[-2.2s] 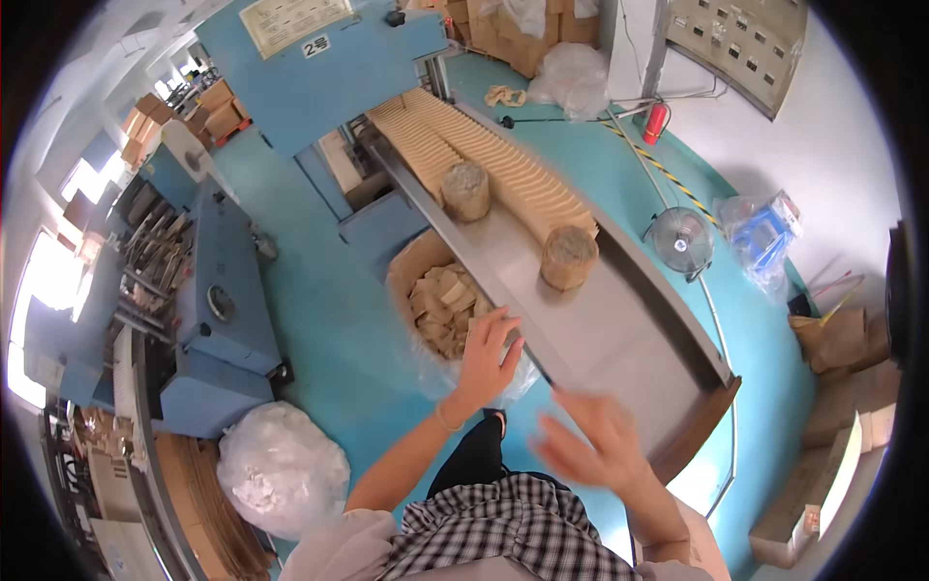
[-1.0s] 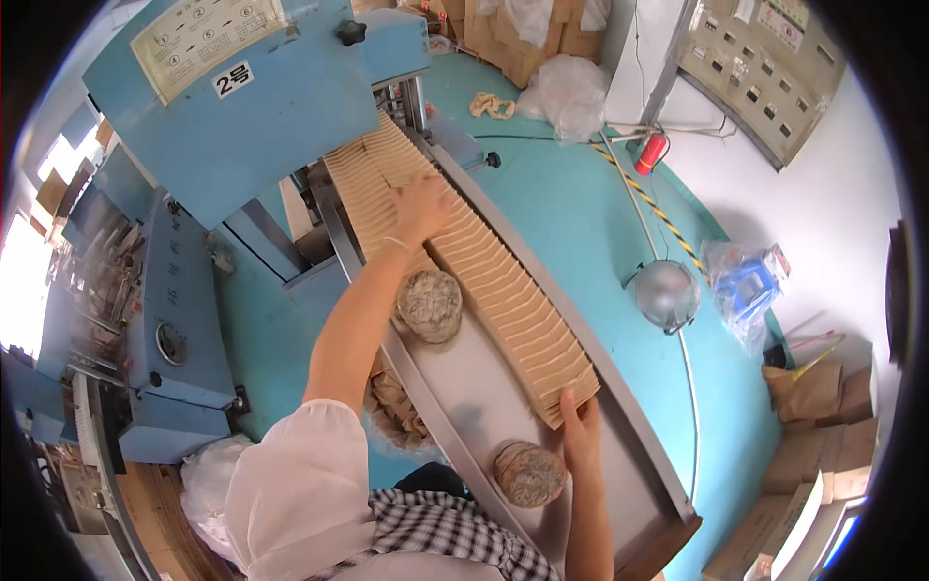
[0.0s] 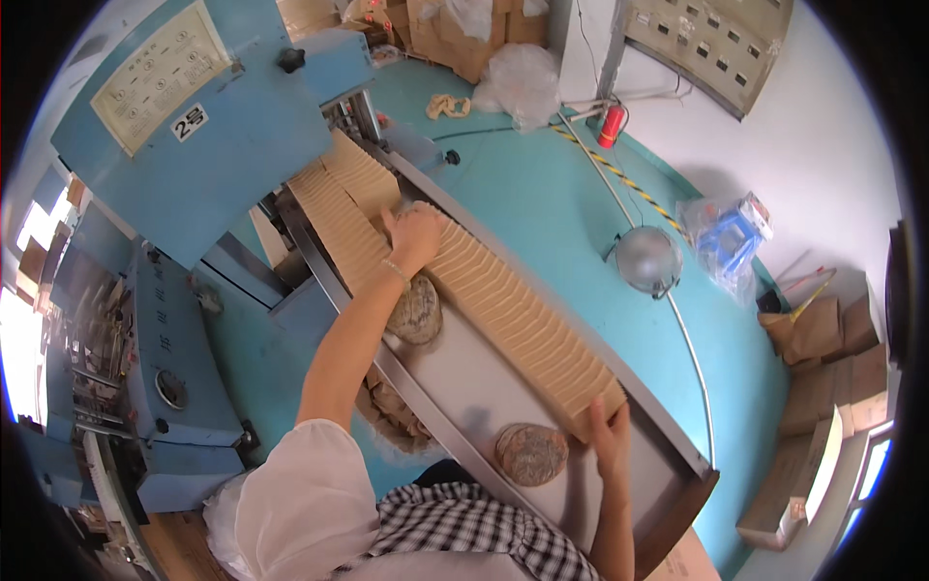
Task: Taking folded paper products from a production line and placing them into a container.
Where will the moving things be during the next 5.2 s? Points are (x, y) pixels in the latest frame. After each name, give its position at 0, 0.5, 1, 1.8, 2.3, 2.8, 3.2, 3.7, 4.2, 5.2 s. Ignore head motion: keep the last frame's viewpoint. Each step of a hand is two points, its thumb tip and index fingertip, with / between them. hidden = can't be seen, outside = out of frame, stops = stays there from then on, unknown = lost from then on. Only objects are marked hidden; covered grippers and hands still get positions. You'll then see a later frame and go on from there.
long row of folded brown napkins: (511, 320) (593, 406) (601, 431) (575, 439) (561, 447) (620, 440) (633, 455) (623, 457) (597, 501) outside
brown cylindrical weight: (530, 455) (530, 455) (530, 455) (456, 265) (403, 203) (403, 203) (403, 203) (403, 203) (403, 203) hidden
left hand: (435, 224)/(421, 216) (544, 344)/(507, 296) (555, 363)/(532, 319) (570, 356)/(561, 314) (563, 367)/(562, 324) (575, 385)/(579, 314) (546, 431)/(569, 361) (564, 447)/(573, 390) (546, 475)/(537, 443) unknown
right hand: (596, 399)/(602, 389) (627, 486)/(674, 471) (544, 507)/(575, 466) (464, 283)/(446, 229) (513, 316)/(511, 285) (689, 514)/(715, 499) (638, 523)/(705, 483) (639, 502)/(684, 470) (672, 471)/(705, 443) outside

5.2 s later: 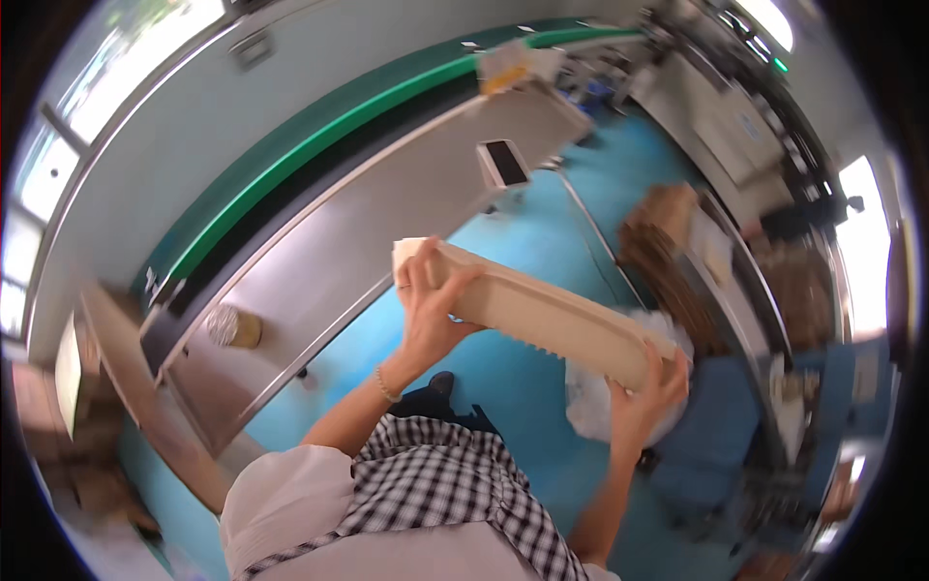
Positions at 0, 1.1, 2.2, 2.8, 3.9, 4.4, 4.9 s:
long row of folded brown napkins: (540, 312) (350, 232) (322, 243) (311, 244) (303, 259) (296, 265) (294, 265)
small folded napkin bundle: hidden hidden (360, 50) (366, 66) (382, 26) (382, 26) hidden
small folded napkin bundle: hidden hidden hidden hidden (400, 180) (410, 113) (410, 113)
small folded napkin bundle: hidden hidden hidden hidden hidden (390, 178) (396, 118)
left hand: (482, 328)/(483, 276) (293, 287)/(241, 288) (406, 181)/(389, 159) (400, 181)/(381, 167) (387, 195)/(367, 174) (382, 198)/(361, 179) (377, 202)/(354, 181)
right hand: (613, 379)/(648, 348) (421, 194)/(435, 163) (405, 166)/(406, 171) (416, 158)/(415, 168) (401, 180)/(402, 185) (389, 187)/(392, 190) (377, 185)/(379, 192)

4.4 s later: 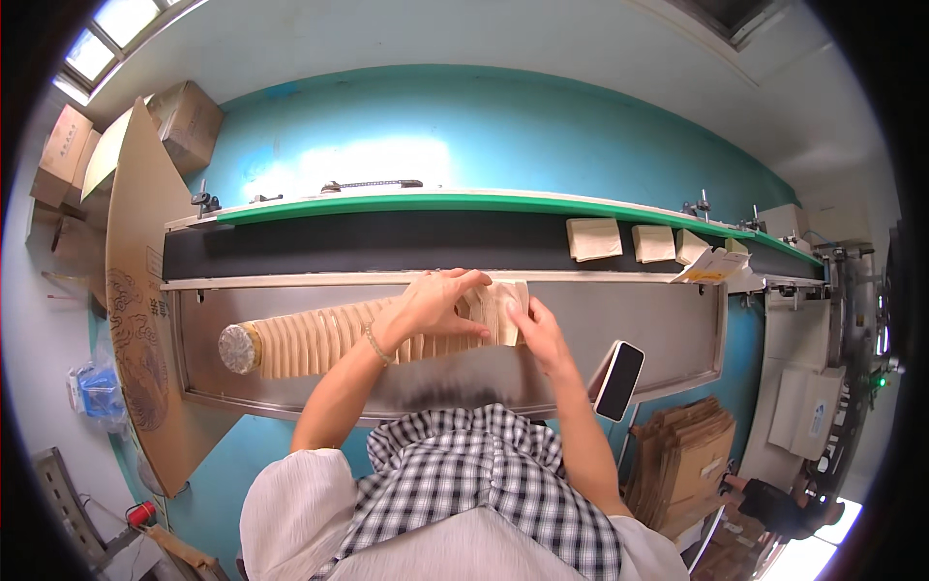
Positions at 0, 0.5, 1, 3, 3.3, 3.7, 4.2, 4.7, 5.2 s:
long row of folded brown napkins: (348, 336) (345, 336) (344, 336) (324, 333) (317, 332) (322, 333) (319, 332) (316, 329) (308, 332)
small folded napkin bundle: (511, 309) (574, 234) (574, 234) hidden hidden hidden hidden hidden hidden
small folded napkin bundle: hidden hidden hidden (507, 258) (517, 241) stops
small folded napkin bundle: hidden hidden hidden hidden hidden hidden hidden (392, 310) (494, 256)
left hand: (485, 335)/(482, 282) (475, 336)/(473, 281) (467, 336)/(465, 278) (452, 338)/(447, 285) (437, 342)/(443, 278) (438, 343)/(442, 279) (427, 336)/(427, 278) (419, 339)/(419, 284) (407, 345)/(408, 287)
right hand: (505, 307)/(505, 301) (494, 301)/(491, 296) (480, 296)/(489, 289) (501, 276)/(496, 280) (460, 304)/(463, 299) (459, 298)/(467, 288) (486, 273)/(482, 271) (471, 287)/(469, 288) (449, 304)/(449, 304)

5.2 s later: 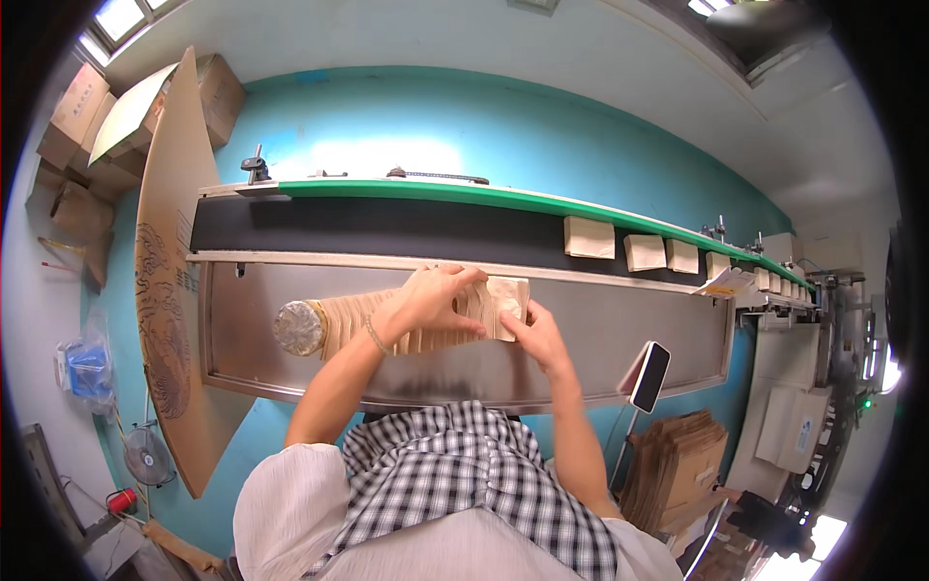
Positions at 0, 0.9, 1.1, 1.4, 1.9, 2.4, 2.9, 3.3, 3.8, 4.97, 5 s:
long row of folded brown napkins: (374, 317) (392, 325) (392, 326) (392, 329) (395, 327) (391, 333) (387, 335) (378, 337) (376, 339) (371, 319) (371, 322)
small folded napkin bundle: (507, 306) (629, 242) (629, 242) (629, 242) (629, 242) hidden hidden hidden hidden hidden hidden
small folded napkin bundle: hidden hidden hidden hidden hidden (502, 240) (532, 236) (532, 236) (532, 236) hidden hidden
small folded napkin bundle: hidden hidden hidden hidden hidden hidden (463, 289) (522, 227) (522, 227) hidden hidden
left hand: (482, 333)/(483, 278) (470, 319)/(465, 267) (463, 324)/(458, 270) (458, 322)/(453, 268) (452, 324)/(448, 272) (444, 326)/(439, 278) (431, 332)/(426, 283) (420, 334)/(417, 282) (413, 336)/(410, 283) (386, 346)/(365, 312) (378, 349)/(355, 322)
right hand: (514, 298)/(510, 298) (481, 282)/(487, 277) (484, 296)/(486, 294) (480, 277)/(482, 276) (488, 268)/(487, 270) (497, 261)/(487, 266) (468, 289)/(467, 287) (431, 302)/(438, 294) (422, 301)/(429, 294) (427, 286)/(426, 288) (411, 300)/(416, 295)

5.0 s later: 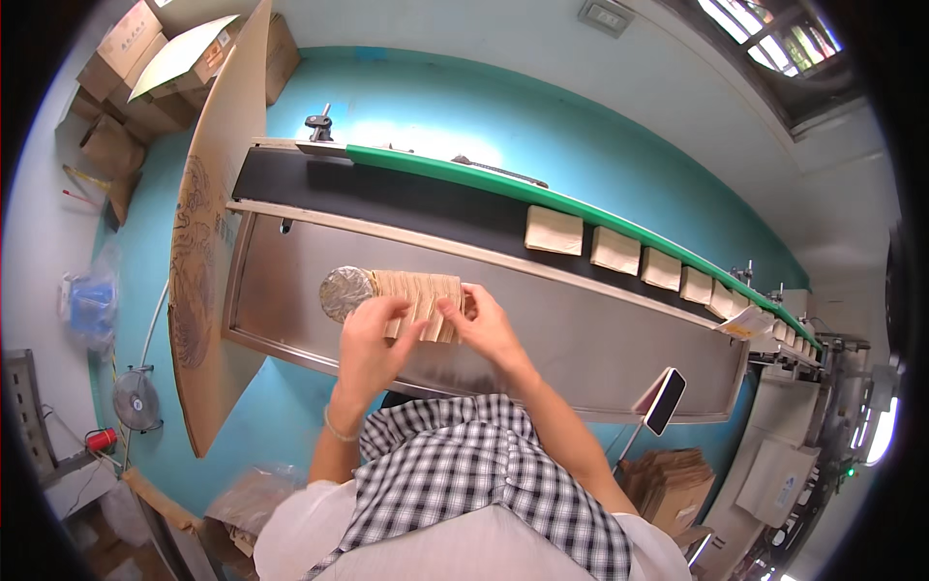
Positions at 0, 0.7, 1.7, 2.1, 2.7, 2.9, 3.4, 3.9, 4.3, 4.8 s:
long row of folded brown napkins: (418, 302) (425, 312) (451, 292) (474, 294) (476, 294) (456, 291) (478, 292) hidden hidden hidden
small folded napkin bundle: hidden hidden (506, 301) (652, 257) (652, 257) (652, 257) (652, 257) (652, 257) hidden hidden
left hand: (426, 331)/(407, 299) (456, 343)/(406, 291) (474, 317)/(427, 258) (487, 319)/(447, 268) (482, 313)/(453, 268) (471, 308)/(443, 268) (480, 308)/(462, 273) (453, 247)/(443, 202) (454, 301)/(455, 278) (442, 309)/(437, 271)
right hand: (459, 288)/(461, 284) (479, 308)/(481, 302) (498, 299)/(493, 305) (494, 295)/(490, 295) (491, 290)/(489, 284) (489, 301)/(486, 298) (486, 291)/(482, 288) (519, 275)/(516, 274) (485, 323)/(489, 314) (460, 309)/(464, 301)

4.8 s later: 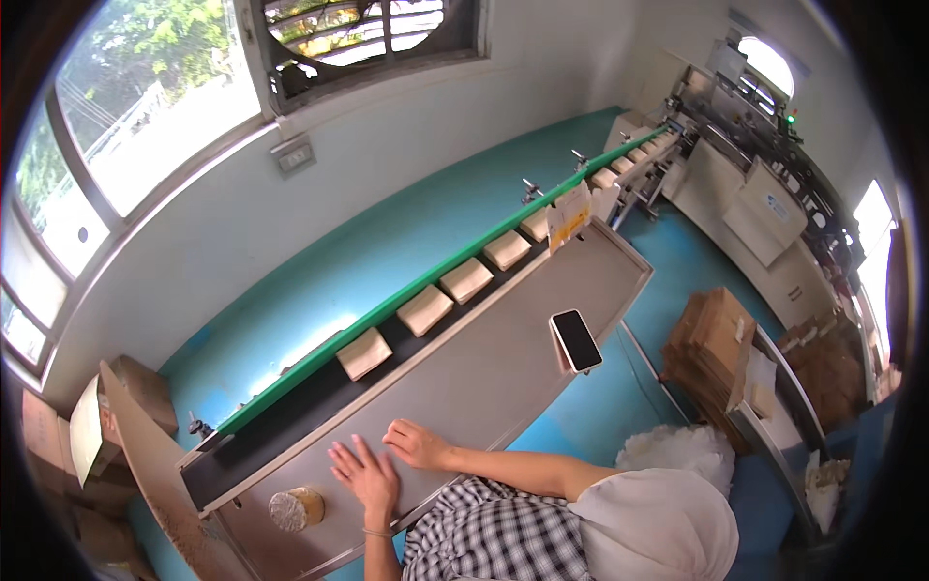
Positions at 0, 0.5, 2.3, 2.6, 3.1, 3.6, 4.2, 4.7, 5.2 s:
left hand: (384, 459)/(355, 441) (477, 534)/(479, 514) outside unknown
right hand: (391, 448)/(386, 441) (451, 474)/(447, 469) outside unknown

